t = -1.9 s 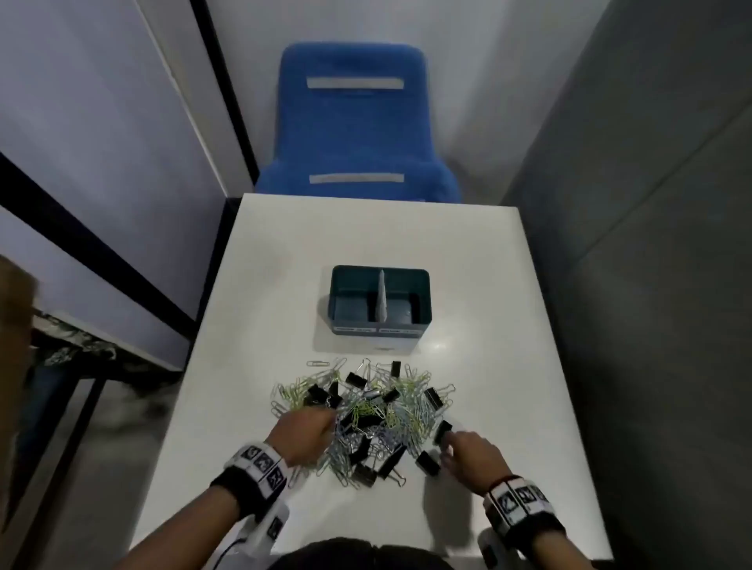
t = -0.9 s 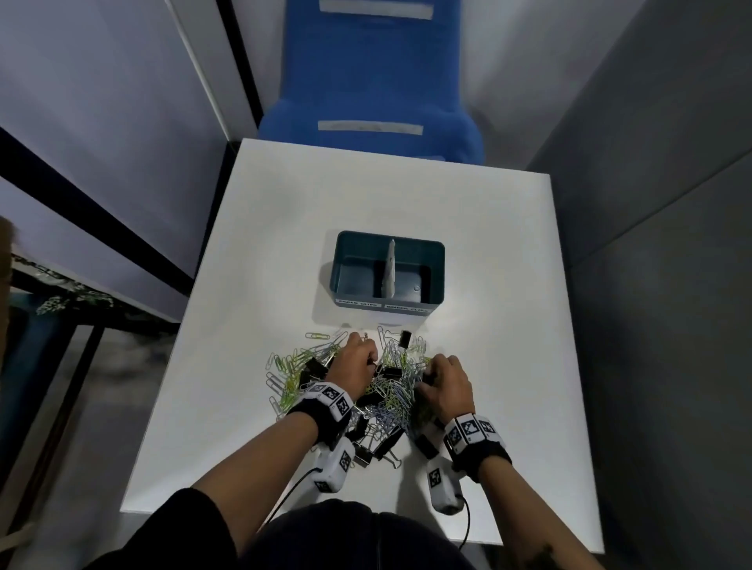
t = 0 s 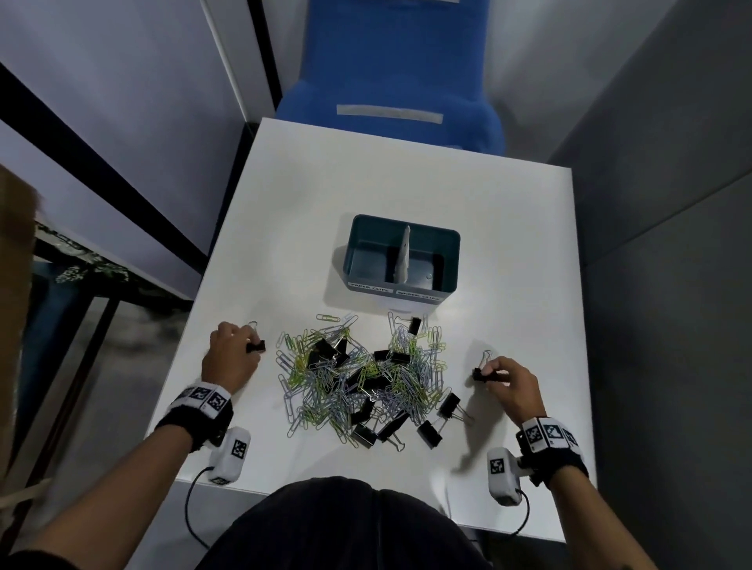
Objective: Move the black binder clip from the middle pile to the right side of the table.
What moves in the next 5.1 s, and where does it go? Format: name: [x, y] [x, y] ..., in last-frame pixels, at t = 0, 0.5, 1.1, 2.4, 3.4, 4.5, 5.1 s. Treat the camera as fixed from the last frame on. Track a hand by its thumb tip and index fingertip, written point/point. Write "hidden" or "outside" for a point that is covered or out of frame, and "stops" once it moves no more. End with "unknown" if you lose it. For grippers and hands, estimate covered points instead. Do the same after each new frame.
black binder clip: [324, 349] [342, 355] [356, 350] [243, 387] [239, 393] stops
black binder clip: hidden hidden hidden [332, 367] [334, 371] [282, 317] [270, 314]
black binder clip: [449, 405] [442, 402] [432, 392] [471, 342] stops
black binder clip: [429, 434] [429, 434] [429, 434] [421, 423] [492, 397] stops
black binder clip: [415, 326] [415, 326] [415, 326] [415, 326] [415, 326] [412, 333] [495, 349]
left hand: [253, 356]/[257, 348] [345, 369]/[342, 343] [343, 357]/[340, 357] [251, 397]/[250, 394] [333, 383]/[335, 358] [290, 325]/[283, 311] [299, 360]/[288, 333]
right hand: [491, 387]/[485, 377] [439, 416]/[443, 394] [436, 404]/[443, 395] [422, 439]/[420, 416] [483, 404]/[492, 393] [415, 347]/[411, 334] [490, 357]/[488, 344]

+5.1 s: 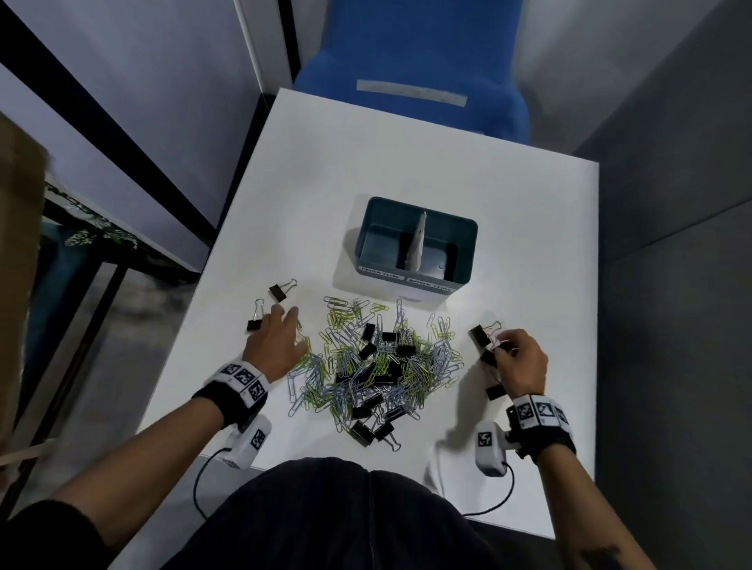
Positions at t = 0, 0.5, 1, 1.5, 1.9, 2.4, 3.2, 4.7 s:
black binder clip: [368, 331] [368, 331] [368, 331] [371, 334] [373, 336] [285, 326] [282, 338] [282, 338]
black binder clip: [367, 407] [367, 407] [367, 407] [367, 407] [367, 407] [367, 407] [371, 405] [263, 334]
black binder clip: [504, 346] [512, 349] [520, 352] stops
black binder clip: [405, 350] [405, 350] [405, 350] [401, 351] [404, 349] [472, 344] [503, 338] [503, 338]
black binder clip: hidden hidden hidden hidden hidden [396, 415] hidden [426, 377]
black binder clip: [383, 431] [383, 431] [383, 431] [383, 431] [383, 431] [383, 431] [382, 432] [414, 407]
left hand: [304, 341]/[294, 313] [317, 365]/[308, 333] [331, 379]/[336, 341] [368, 348]/[373, 331] [376, 344]/[371, 336] [292, 338]/[293, 330] [353, 450]/[367, 423] [268, 344]/[272, 333]
right hand: [498, 352]/[497, 340] [479, 361]/[480, 343] [424, 374]/[427, 349] [400, 360]/[404, 338] [403, 358]/[406, 344] [469, 354]/[473, 343] [387, 449]/[384, 415] [418, 382]/[425, 373]

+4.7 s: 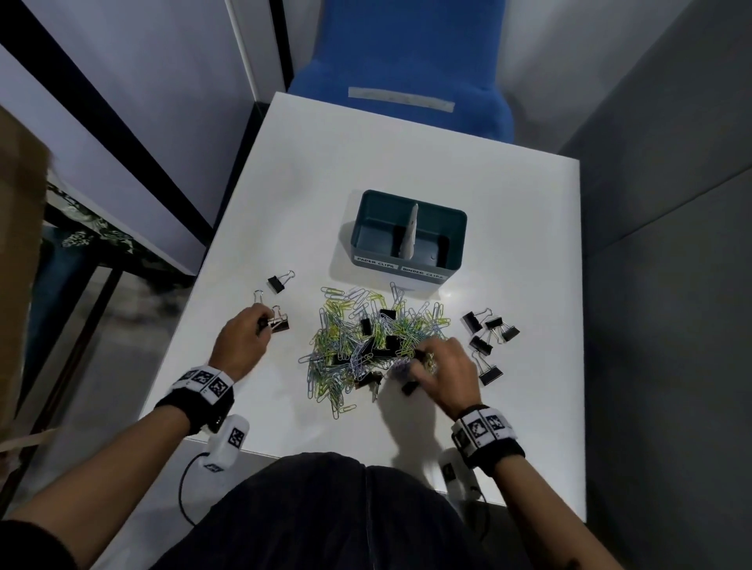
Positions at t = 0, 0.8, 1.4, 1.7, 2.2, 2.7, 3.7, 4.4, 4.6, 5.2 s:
black binder clip: [263, 321] [265, 348] stops
black binder clip: [367, 327] [369, 328] [373, 318] [367, 314] [333, 304] [297, 294] [283, 314] stops
black binder clip: [388, 314] [388, 314] [388, 314] [388, 314] [388, 314] [388, 314] [391, 311] [374, 322] [354, 318] [295, 304]
black binder clip: [421, 356] [510, 348] stops
black binder clip: [410, 387] [409, 387] [400, 392] [395, 394] [383, 391] [405, 401] [500, 355] stops
left hand: [268, 331]/[272, 320] [359, 339]/[372, 322] [365, 328]/[368, 322] [363, 327]/[371, 308] [367, 328]/[370, 321] [294, 301]/[299, 298] [375, 328]/[399, 313] [371, 329]/[376, 318] [353, 326]/[378, 296] [293, 309]/[304, 304]
right hand: [414, 363]/[420, 354] [417, 396]/[415, 383] [406, 408]/[400, 395] [415, 396]/[405, 389] [391, 425]/[379, 402] [408, 413]/[400, 397] [397, 372]/[390, 352] [394, 360]/[397, 357] [407, 352]/[403, 350] [397, 366]/[387, 341]

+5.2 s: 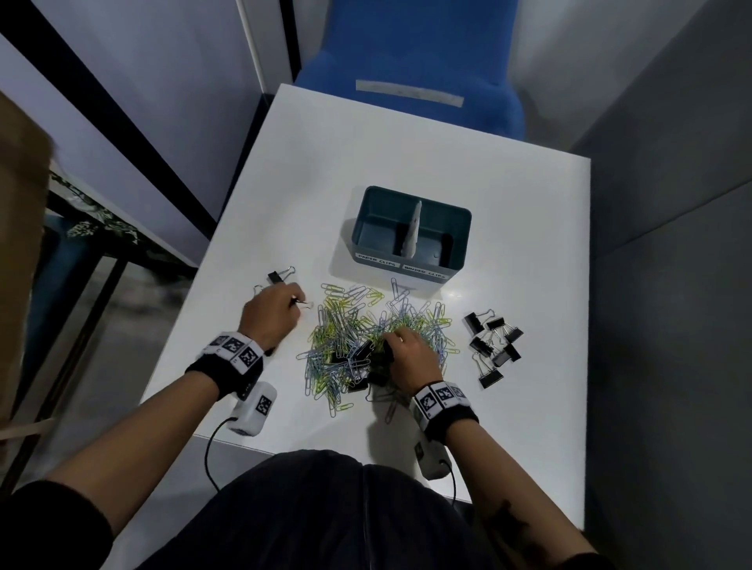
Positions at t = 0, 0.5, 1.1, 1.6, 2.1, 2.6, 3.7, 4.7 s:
black binder clip: hidden [366, 350] [377, 361] [382, 359] [355, 327] [340, 327] hidden [276, 312]
black binder clip: [387, 347] [410, 346] [508, 349] [502, 356] [502, 356] [502, 356] hidden hidden
black binder clip: hidden [400, 367] [400, 367] [400, 366] [398, 362] [396, 357] [492, 344] [486, 336]
black binder clip: hidden hidden hidden hidden [383, 330] [383, 330] [383, 330] [402, 335]
left hand: [292, 305]/[303, 301] [266, 318]/[270, 301] [365, 369]/[378, 342] [371, 362]/[376, 347] [361, 334]/[361, 329] [349, 335]/[348, 326] [289, 318]/[291, 304] [380, 383]/[395, 379]
right hand: [396, 366]/[387, 341] [406, 358]/[408, 337] [494, 356]/[514, 343] [403, 381]/[403, 362] [401, 372]/[406, 360] [387, 362]/[394, 349] [479, 346]/[487, 330] [397, 345]/[398, 331]

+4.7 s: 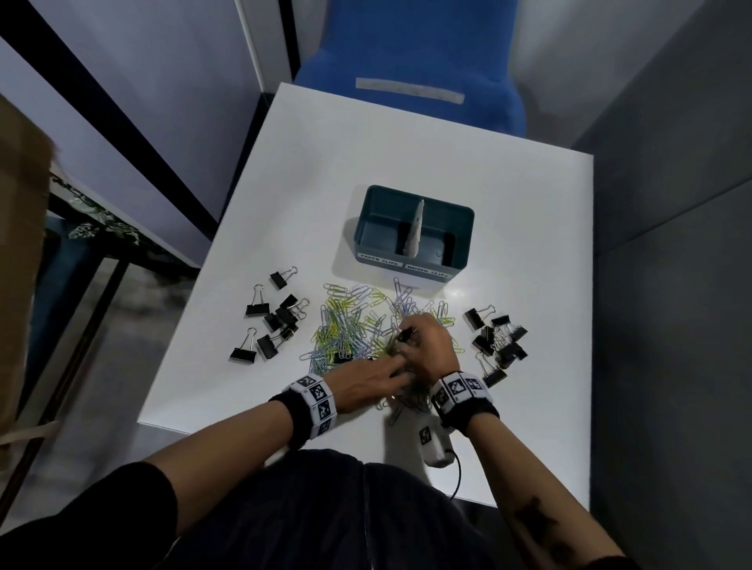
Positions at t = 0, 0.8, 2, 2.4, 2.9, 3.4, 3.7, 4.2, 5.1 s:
black binder clip: hidden [286, 323] [286, 342] [286, 342] [286, 342] [286, 342] [286, 342] [287, 328] [285, 334]
black binder clip: [343, 358] [343, 358] [350, 355] [355, 354] [366, 351] [340, 329] hidden hidden hidden
black binder clip: [405, 335] [492, 349] [481, 366] stops
black binder clip: [360, 386] [360, 386] hidden [404, 360] [441, 352] [443, 350] [507, 343] hidden hidden
left hand: [384, 384]/[399, 379] [282, 334]/[291, 323] [345, 346]/[345, 344] [356, 365]/[355, 346] [375, 363]/[369, 351] [345, 330]/[340, 323] [286, 326]/[280, 319] [305, 356]/[301, 341] [327, 381]/[327, 354]
right hand: [400, 345]/[401, 331] [484, 360]/[488, 345] [384, 388]/[379, 376] [409, 360]/[399, 357] [432, 349]/[426, 346] [435, 353]/[432, 343] [508, 350]/[502, 338] [445, 369]/[441, 352] [393, 379]/[393, 363]

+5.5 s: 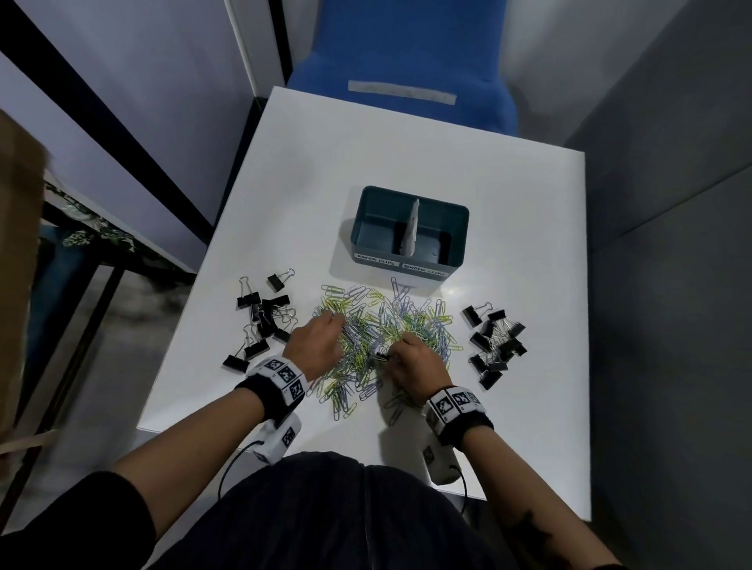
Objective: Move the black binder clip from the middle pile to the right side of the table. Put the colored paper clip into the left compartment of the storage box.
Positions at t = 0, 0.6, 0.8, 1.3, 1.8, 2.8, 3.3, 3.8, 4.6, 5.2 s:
small black binder clip: [382, 355] [383, 381] hidden hidden hidden hidden hidden hidden hidden hidden
left hand: [335, 345]/[340, 325] [378, 357]/[380, 347] [381, 392]/[387, 376] [374, 392]/[391, 378] [287, 314]/[289, 317] [379, 314]/[373, 293] [392, 334]/[400, 300] [377, 352]/[359, 315] [355, 388]/[357, 334] [340, 411]/[320, 392]
right hand: [388, 365]/[391, 360] [416, 356]/[422, 352] [422, 367]/[423, 361] [426, 369]/[436, 344] [419, 347]/[432, 319] [406, 322]/[415, 304] [391, 309]/[397, 297] [387, 328]/[406, 307] [401, 392]/[415, 345] [391, 426]/[406, 390]

